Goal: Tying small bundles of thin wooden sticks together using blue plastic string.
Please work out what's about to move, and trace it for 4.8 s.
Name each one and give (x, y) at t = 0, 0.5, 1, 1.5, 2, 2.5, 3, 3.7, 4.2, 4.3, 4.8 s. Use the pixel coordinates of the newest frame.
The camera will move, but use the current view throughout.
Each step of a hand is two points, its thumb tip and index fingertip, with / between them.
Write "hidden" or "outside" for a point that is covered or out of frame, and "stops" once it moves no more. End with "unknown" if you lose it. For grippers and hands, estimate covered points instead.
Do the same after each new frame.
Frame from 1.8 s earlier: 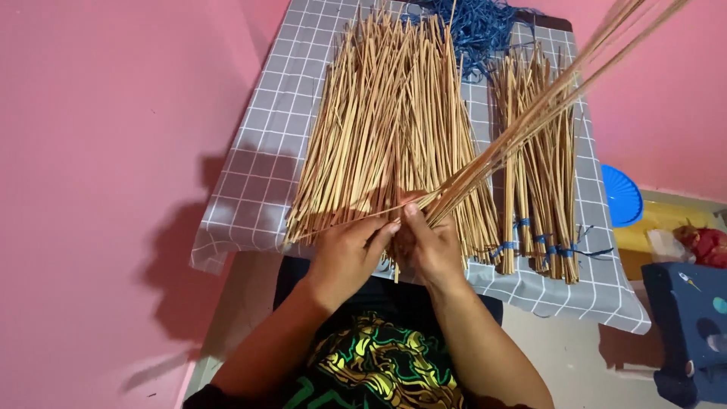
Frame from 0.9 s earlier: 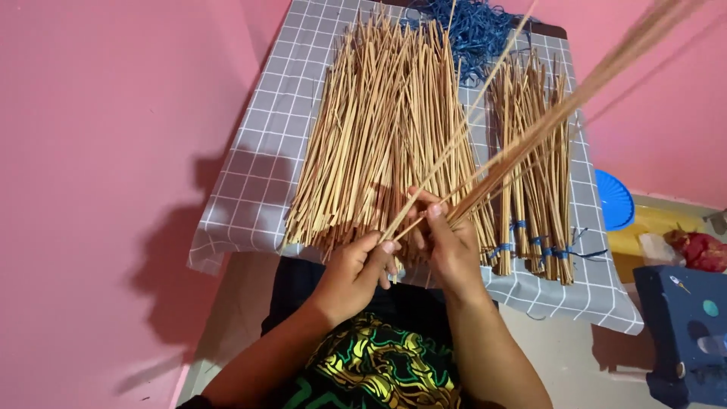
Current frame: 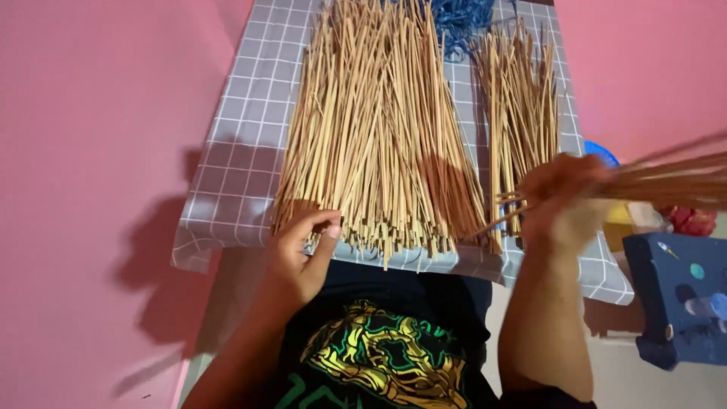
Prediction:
bundle of thin wooden sticks: (647, 182) (549, 134) (255, 121) (280, 111) (406, 121) (506, 105) (510, 96) (508, 103) (508, 101) (559, 131) (556, 138)
left hand: (341, 230)/(346, 216) (396, 247)/(386, 204) (317, 162)/(333, 199) (360, 176)/(358, 225) (372, 209)/(382, 219) (291, 172)/(274, 181) (277, 174)/(267, 174) (218, 175)/(224, 180) (364, 209)/(382, 208) (356, 203)/(374, 203) (358, 209)/(378, 208)
right hand: (590, 179)/(571, 178) (444, 207)/(447, 209) (378, 247)/(366, 246) (377, 248)/(376, 237) (406, 240)/(389, 271) (461, 213)/(445, 236) (459, 216)/(445, 237) (454, 215)/(442, 234) (403, 186)/(385, 194) (431, 177)/(413, 180) (441, 179)/(415, 181)

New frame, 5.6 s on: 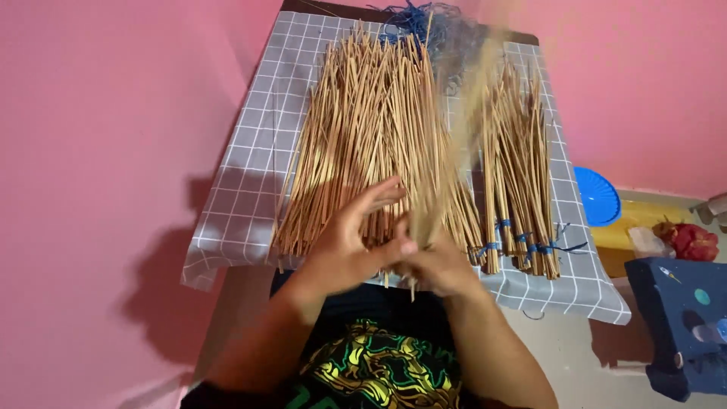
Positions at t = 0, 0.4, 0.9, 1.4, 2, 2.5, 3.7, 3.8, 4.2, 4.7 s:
bundle of thin wooden sticks: (454, 142) (230, 154) (251, 177) (255, 150) (284, 218) (269, 167) (295, 201) (301, 222) (315, 233) (299, 251)
piece of blue plastic string: hidden hidden hidden hidden hidden hidden (421, 163) (429, 191) (431, 212) (440, 244)
left hand: (412, 252)/(402, 184) (300, 157)/(305, 182) (318, 178)/(326, 214) (348, 211)/(350, 247) (417, 252)/(388, 233) (355, 148)/(343, 171) (408, 177)/(402, 109) (416, 203)/(417, 128) (411, 214)/(436, 178) (422, 256)/(433, 232)
right hand: (389, 239)/(395, 249) (446, 238)/(426, 207) (464, 222)/(438, 201) (381, 273)/(377, 290) (424, 245)/(426, 242) (451, 44)/(449, 47) (432, 142)/(425, 138) (434, 175)/(423, 174) (419, 222)/(404, 216) (469, 262)/(451, 257)

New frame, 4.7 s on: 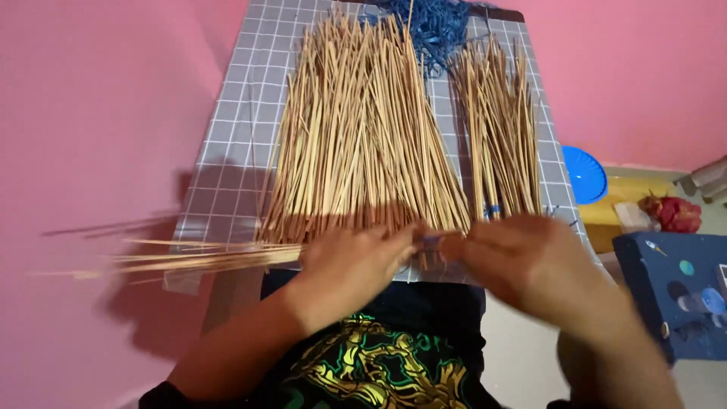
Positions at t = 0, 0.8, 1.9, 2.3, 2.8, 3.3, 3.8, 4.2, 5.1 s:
bundle of thin wooden sticks: (284, 254) (281, 276) (254, 275) (266, 281) (252, 261) (406, 141) (461, 164) (428, 161) (422, 165)
piece of blue plastic string: (429, 240) (395, 240) (371, 246) (407, 283) (393, 287) (437, 274) (419, 262) (422, 257) (411, 248)
left hand: (411, 253)/(422, 227) (385, 247)/(394, 213) (369, 240)/(375, 230) (402, 269)/(399, 263) (374, 289)/(390, 272) (424, 263)/(431, 261) (414, 254)/(423, 250) (414, 257)/(417, 245) (409, 252)/(409, 235)
right hand: (459, 257)/(440, 254) (392, 238)/(385, 238) (404, 265)/(392, 262) (400, 262)/(403, 269) (400, 287)/(395, 272) (429, 265)/(430, 265) (420, 263)/(427, 263) (420, 254)/(429, 252) (405, 259)/(408, 243)

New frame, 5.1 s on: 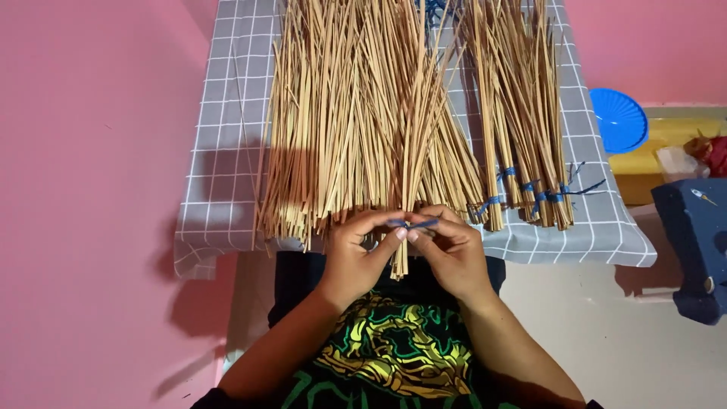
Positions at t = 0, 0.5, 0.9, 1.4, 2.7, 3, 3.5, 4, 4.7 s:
bundle of thin wooden sticks: (416, 131) (410, 130) (389, 140) (388, 141) (394, 154) (393, 156) (401, 152) (392, 144) (404, 142)
piece of blue plastic string: (409, 224) (408, 228) (401, 236) (406, 227) (400, 252) (405, 248) (407, 240) (398, 229) (406, 237)
left hand: (406, 229)/(405, 210) (400, 227)/(406, 221) (399, 236)/(402, 231) (397, 232)/(403, 224) (391, 242)/(376, 227) (395, 247)/(391, 244) (398, 240)/(408, 216) (378, 221)/(387, 222) (397, 246)/(402, 241)
right hand: (405, 236)/(407, 219) (409, 226)/(409, 222) (411, 228)/(421, 216) (406, 226)/(408, 217) (404, 250)/(400, 252) (406, 245)/(410, 246) (407, 235)/(406, 236) (416, 236)/(415, 234) (416, 247)/(402, 220)

